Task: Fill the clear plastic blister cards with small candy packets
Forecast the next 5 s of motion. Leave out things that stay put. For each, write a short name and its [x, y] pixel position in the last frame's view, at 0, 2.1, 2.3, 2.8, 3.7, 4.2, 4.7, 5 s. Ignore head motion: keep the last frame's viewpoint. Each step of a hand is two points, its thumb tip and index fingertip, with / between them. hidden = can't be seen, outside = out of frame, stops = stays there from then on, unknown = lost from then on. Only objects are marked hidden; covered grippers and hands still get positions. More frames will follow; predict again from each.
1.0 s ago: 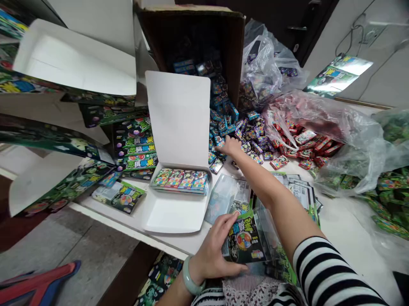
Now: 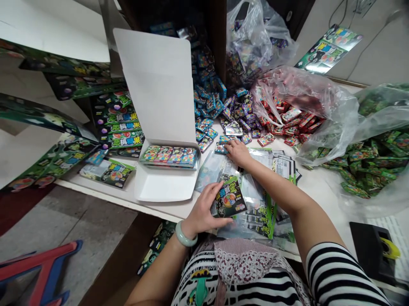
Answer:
black-green printed candy sleeve: [228, 198] [235, 195] [236, 196] [247, 202] [267, 226] [254, 236] stops
blue candy packet: [222, 147] [284, 192] [267, 181] [282, 203] [282, 205] [254, 209] hidden hidden
left hand: [231, 219]/[224, 181] [239, 214]/[232, 180] [239, 214]/[234, 181] [245, 220]/[248, 187] [264, 221]/[258, 201] [249, 224]/[245, 199] [249, 227]/[249, 205] [249, 224]/[249, 207]
right hand: [227, 154]/[224, 146] [293, 206]/[283, 187] [264, 188]/[269, 171] [281, 215]/[281, 195] [283, 213]/[278, 200] [261, 217]/[260, 209] [260, 220]/[256, 207] [262, 217]/[257, 209]

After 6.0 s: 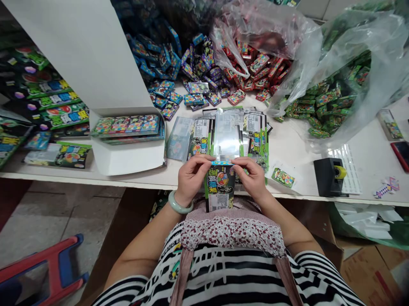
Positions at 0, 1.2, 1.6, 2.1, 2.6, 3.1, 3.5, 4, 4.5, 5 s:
black-green printed candy sleeve: [220, 185] [213, 185] [210, 187] [213, 186] [213, 187] [217, 185] [220, 185] [217, 180] [224, 181] [224, 182]
left hand: [209, 163]/[210, 166] [208, 161]/[203, 165] [204, 165]/[201, 167] [204, 167]/[204, 167] [209, 165]/[207, 170] [209, 174]/[209, 156] [211, 172]/[211, 161] [213, 163]/[209, 158] [221, 162]/[217, 159] [217, 161]/[217, 162]
right hand: [234, 167]/[231, 164] [217, 163]/[222, 168] [215, 168]/[216, 172] [221, 170]/[217, 171] [224, 171]/[221, 171] [229, 169]/[227, 170] [228, 167]/[227, 169] [287, 160]/[283, 157] [290, 160]/[291, 163] [220, 158]/[226, 160]

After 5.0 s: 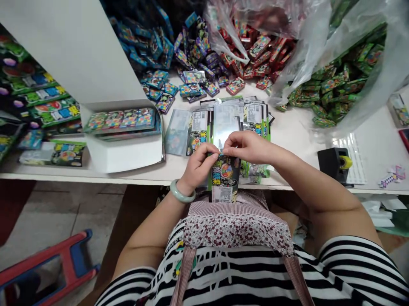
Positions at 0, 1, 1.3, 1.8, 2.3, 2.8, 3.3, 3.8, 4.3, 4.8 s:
black-green printed candy sleeve: [225, 177] [152, 149] [99, 111] [107, 120] stops
black-green printed candy sleeve: [178, 132] [178, 132] [178, 132] [179, 130] [192, 130] [210, 146] [212, 142] [208, 133] [214, 142] [229, 167]
left hand: [217, 155]/[217, 156] [137, 154]/[132, 142] [120, 114]/[113, 105] [191, 154]/[187, 140] [177, 140]/[178, 128] [207, 136]/[207, 137] [198, 140]/[204, 138] [193, 137]/[198, 129] [212, 143]/[209, 138] [224, 152]/[217, 132]
right hand: [221, 152]/[227, 154] [224, 141]/[225, 139] [228, 142]/[231, 140] [186, 118]/[189, 108] [202, 99]/[203, 100] [241, 115]/[235, 117] [220, 141]/[220, 139] [223, 127]/[216, 120] [223, 152]/[230, 150] [242, 156]/[246, 135]

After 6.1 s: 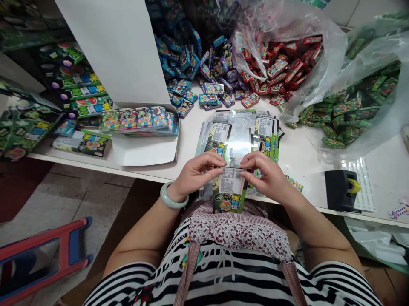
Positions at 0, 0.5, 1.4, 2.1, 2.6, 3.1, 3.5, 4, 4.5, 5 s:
black-green printed candy sleeve: [229, 190] [235, 185] [243, 186] [229, 185] [231, 181] [225, 145] [231, 151] [220, 147] [213, 146] [214, 153]
green candy packet: hidden hidden hidden hidden hidden hidden [289, 149] [249, 156] [249, 143] [247, 160]
left hand: [224, 170]/[222, 169] [224, 163]/[223, 161] [235, 162]/[231, 162] [232, 161]/[227, 160] [222, 160]/[225, 155] [211, 150]/[204, 139] [215, 153]/[206, 140] [247, 165]/[243, 156] [216, 162]/[223, 137] [225, 173]/[226, 141]
right hand: [241, 173]/[243, 173] [292, 162]/[290, 157] [272, 167]/[274, 167] [233, 157]/[237, 157] [254, 147]/[249, 145] unknown

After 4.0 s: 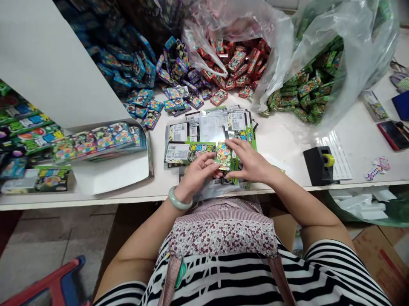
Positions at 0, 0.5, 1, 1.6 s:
black-green printed candy sleeve: [190, 153] [188, 152] [186, 160] [190, 165]
green candy packet: [223, 156] [222, 142] [222, 159] [227, 161]
left hand: [221, 165]/[218, 156] [196, 167]/[197, 141] [204, 177]/[199, 145] [205, 181]/[201, 148]
right hand: [226, 170]/[222, 144] [225, 155]/[221, 135] [229, 170]/[217, 154] [236, 173]/[221, 157]

